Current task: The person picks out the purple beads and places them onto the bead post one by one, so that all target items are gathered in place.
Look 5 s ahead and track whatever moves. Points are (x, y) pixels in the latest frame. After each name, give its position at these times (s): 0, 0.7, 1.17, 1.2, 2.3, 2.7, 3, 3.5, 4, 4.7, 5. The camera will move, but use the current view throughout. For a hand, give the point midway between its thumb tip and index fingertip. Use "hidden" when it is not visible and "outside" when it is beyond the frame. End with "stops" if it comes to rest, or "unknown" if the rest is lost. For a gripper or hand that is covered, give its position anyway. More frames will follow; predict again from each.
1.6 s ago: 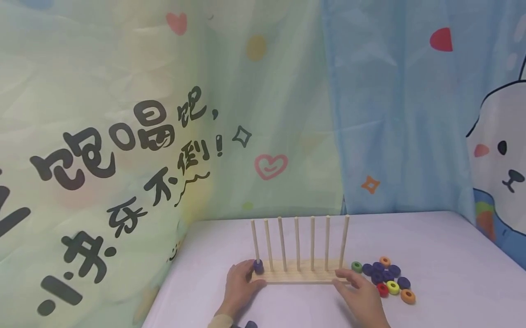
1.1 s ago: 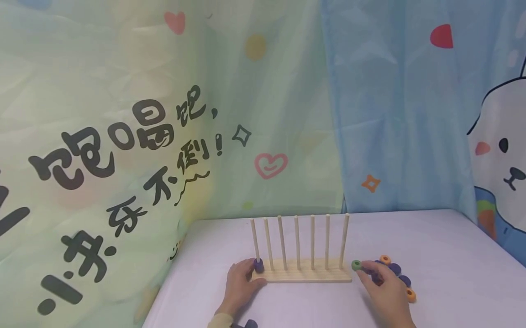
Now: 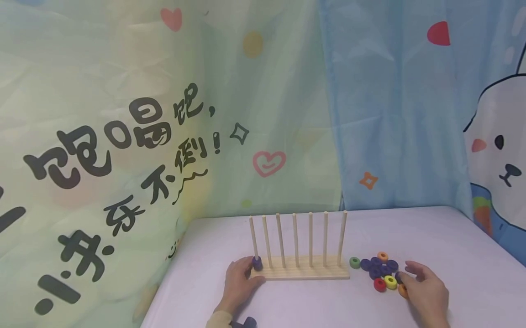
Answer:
purple wooden bead: (400, 277) (402, 277) (402, 277) (402, 277) (402, 268) (397, 263) (389, 263) (367, 264) (346, 272) (327, 283) (324, 284)
right hand: (408, 265) (406, 270) (406, 275) (406, 275) (406, 264) (400, 258) (392, 258) (368, 260) (348, 268) (330, 279) (327, 281)

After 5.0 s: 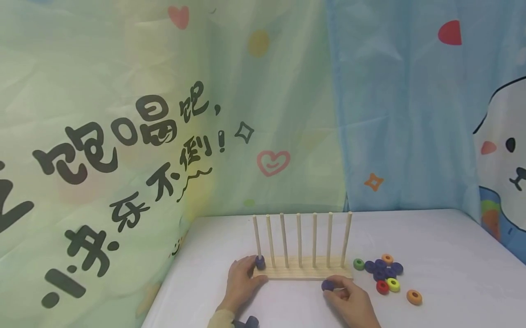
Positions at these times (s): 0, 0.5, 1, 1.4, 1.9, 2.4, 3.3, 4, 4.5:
purple wooden bead: (328, 285) (317, 289) (311, 291) (302, 289) (294, 280) (290, 263) (278, 242) (275, 229) (268, 218)
right hand: (330, 282) (321, 286) (315, 287) (305, 284) (297, 274) (294, 259) (280, 240) (279, 228) (272, 217)

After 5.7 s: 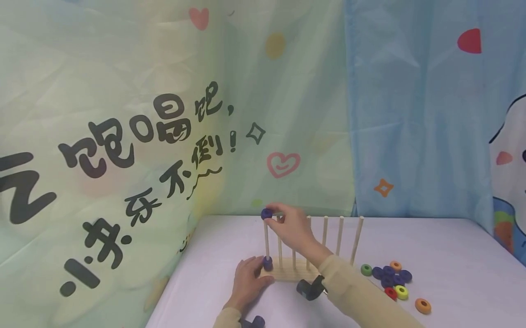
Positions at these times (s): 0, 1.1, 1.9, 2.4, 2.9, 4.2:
purple wooden bead: (267, 213) (267, 256) stops
right hand: (271, 212) (271, 218) (279, 236) (291, 253) (298, 260) (326, 273)

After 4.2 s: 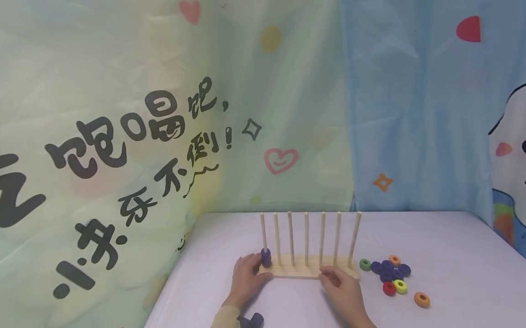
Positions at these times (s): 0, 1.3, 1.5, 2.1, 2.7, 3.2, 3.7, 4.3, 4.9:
purple wooden bead: (386, 276) hidden hidden (390, 276) (389, 276) (389, 277) (374, 277) (367, 279) (366, 282)
right hand: (324, 269) (366, 261) (374, 262) (385, 266) (389, 271) (387, 273) (376, 272) (368, 275) (366, 279)

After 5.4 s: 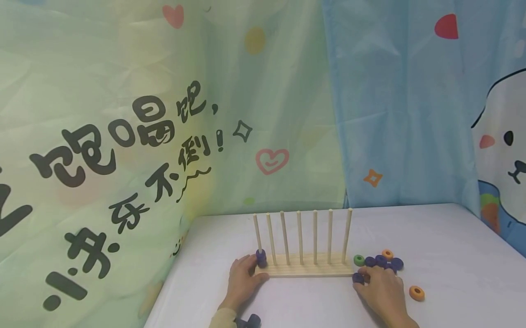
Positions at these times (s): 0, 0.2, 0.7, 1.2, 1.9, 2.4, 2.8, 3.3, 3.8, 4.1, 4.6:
purple wooden bead: (358, 278) (360, 276) (354, 268) (344, 270) (332, 274) (326, 278) (322, 280) (311, 285) (305, 287) (304, 288) (301, 289)
right hand: (361, 275) (362, 273) (355, 265) (346, 265) (334, 270) (328, 275) (324, 276) (314, 281) (308, 282) (307, 284) (304, 286)

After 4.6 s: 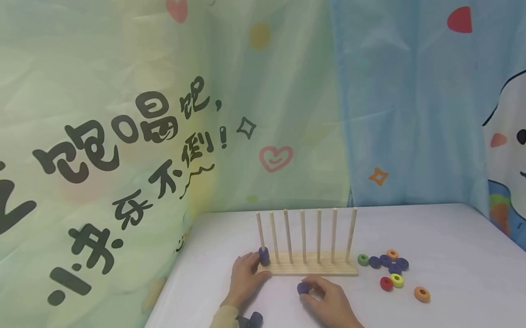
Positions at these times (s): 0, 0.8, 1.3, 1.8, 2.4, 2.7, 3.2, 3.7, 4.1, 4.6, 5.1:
purple wooden bead: (303, 288) (300, 284) (297, 271) (294, 250) (281, 241) (278, 235) (270, 220) (266, 211) (262, 206) (258, 210) (259, 212)
right hand: (307, 285) (303, 280) (301, 267) (297, 248) (286, 240) (283, 233) (276, 218) (271, 210) (267, 205) (265, 208) (264, 211)

